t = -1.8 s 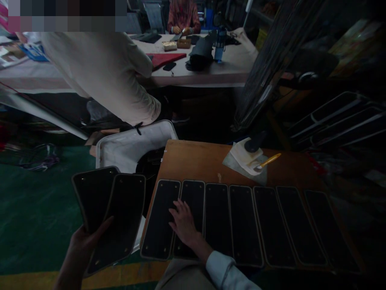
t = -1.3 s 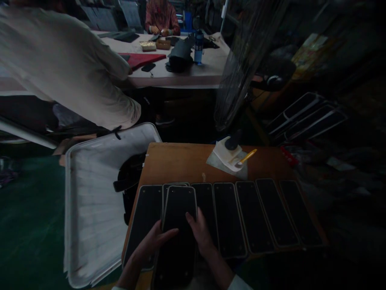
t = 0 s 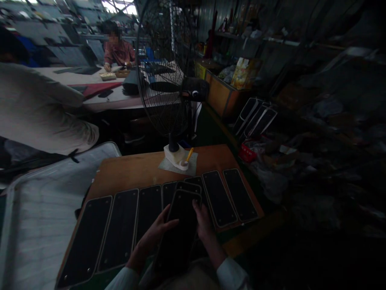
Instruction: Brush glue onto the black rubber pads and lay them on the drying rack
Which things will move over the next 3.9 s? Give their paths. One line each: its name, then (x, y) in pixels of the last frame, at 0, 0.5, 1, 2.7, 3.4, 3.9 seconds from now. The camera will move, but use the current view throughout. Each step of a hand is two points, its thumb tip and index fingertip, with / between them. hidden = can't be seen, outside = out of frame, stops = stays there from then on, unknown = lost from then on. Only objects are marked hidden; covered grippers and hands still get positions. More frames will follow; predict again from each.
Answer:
black rubber pad: (178, 231) (178, 230) (185, 223) hidden (183, 221) (184, 221)
yellow-handled glue brush: (189, 156) (189, 156) (189, 156) (190, 165) (195, 162) (196, 163)
left hand: (179, 220)/(178, 205) (177, 230)/(177, 220) (176, 234)/(175, 230) unknown
right hand: (196, 199)/(193, 198) (195, 197)/(196, 188) (200, 187)/(202, 185) (187, 165)/(186, 164) (194, 159)/(197, 160) (195, 158)/(198, 161)

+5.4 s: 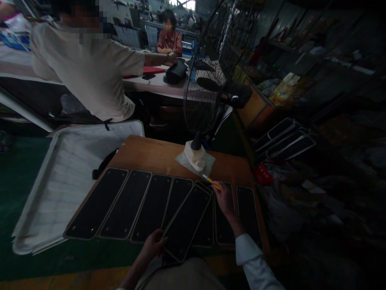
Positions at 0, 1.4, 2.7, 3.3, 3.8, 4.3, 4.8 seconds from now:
yellow-handled glue brush: (213, 183) (190, 258) (190, 232) (172, 254) (192, 204) (182, 237) (193, 238)
left hand: (171, 235)/(165, 236) (169, 236)/(163, 241) (166, 241)/(161, 242) stops
right hand: (213, 187)/(211, 184) (191, 260)/(187, 256) (189, 239)/(187, 234) (173, 258)/(171, 252) (190, 208)/(189, 203) (180, 248)/(178, 241) (193, 248)/(190, 244)

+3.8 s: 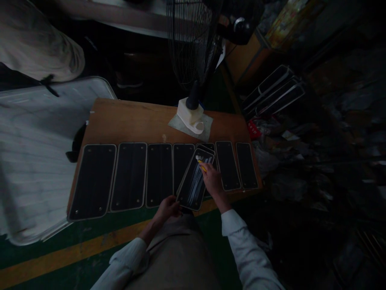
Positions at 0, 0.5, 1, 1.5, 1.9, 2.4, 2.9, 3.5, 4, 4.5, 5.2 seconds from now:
black rubber pad: (195, 179) (196, 179) (195, 179) (198, 180) (161, 169) stops
black rubber pad: (205, 148) (205, 148) (206, 148) (196, 174) stops
yellow-handled glue brush: (203, 166) (200, 195) (211, 193) (235, 193) (219, 180) (174, 152) (166, 161) (167, 169) (199, 177) (221, 170) (216, 165)
left hand: (183, 201)/(178, 202) (182, 202)/(178, 203) (182, 202)/(178, 202) (180, 198)/(180, 192) (144, 195)/(144, 189) (147, 195)/(146, 193) (145, 195)/(145, 193) (143, 196)/(142, 194) unknown
right hand: (201, 169)/(198, 165) (200, 203)/(197, 199) (212, 200)/(208, 198) (238, 200)/(235, 194) (222, 183)/(218, 179) (174, 156)/(171, 152) (164, 161)/(162, 158) (169, 173)/(166, 171) (202, 183)/(199, 178) (223, 175)/(220, 171) (216, 168)/(213, 164)

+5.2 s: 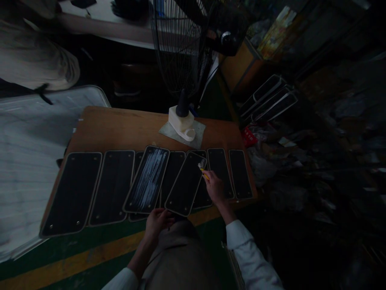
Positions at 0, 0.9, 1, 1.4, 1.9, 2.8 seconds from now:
yellow-handled glue brush: (204, 173) (203, 165) (201, 171) (186, 217) (194, 170) (183, 204)
right hand: (204, 176)/(201, 173) (203, 168)/(200, 164) (200, 174)/(197, 170) (188, 218)/(183, 215) (193, 174)/(190, 170) (187, 208)/(182, 205)

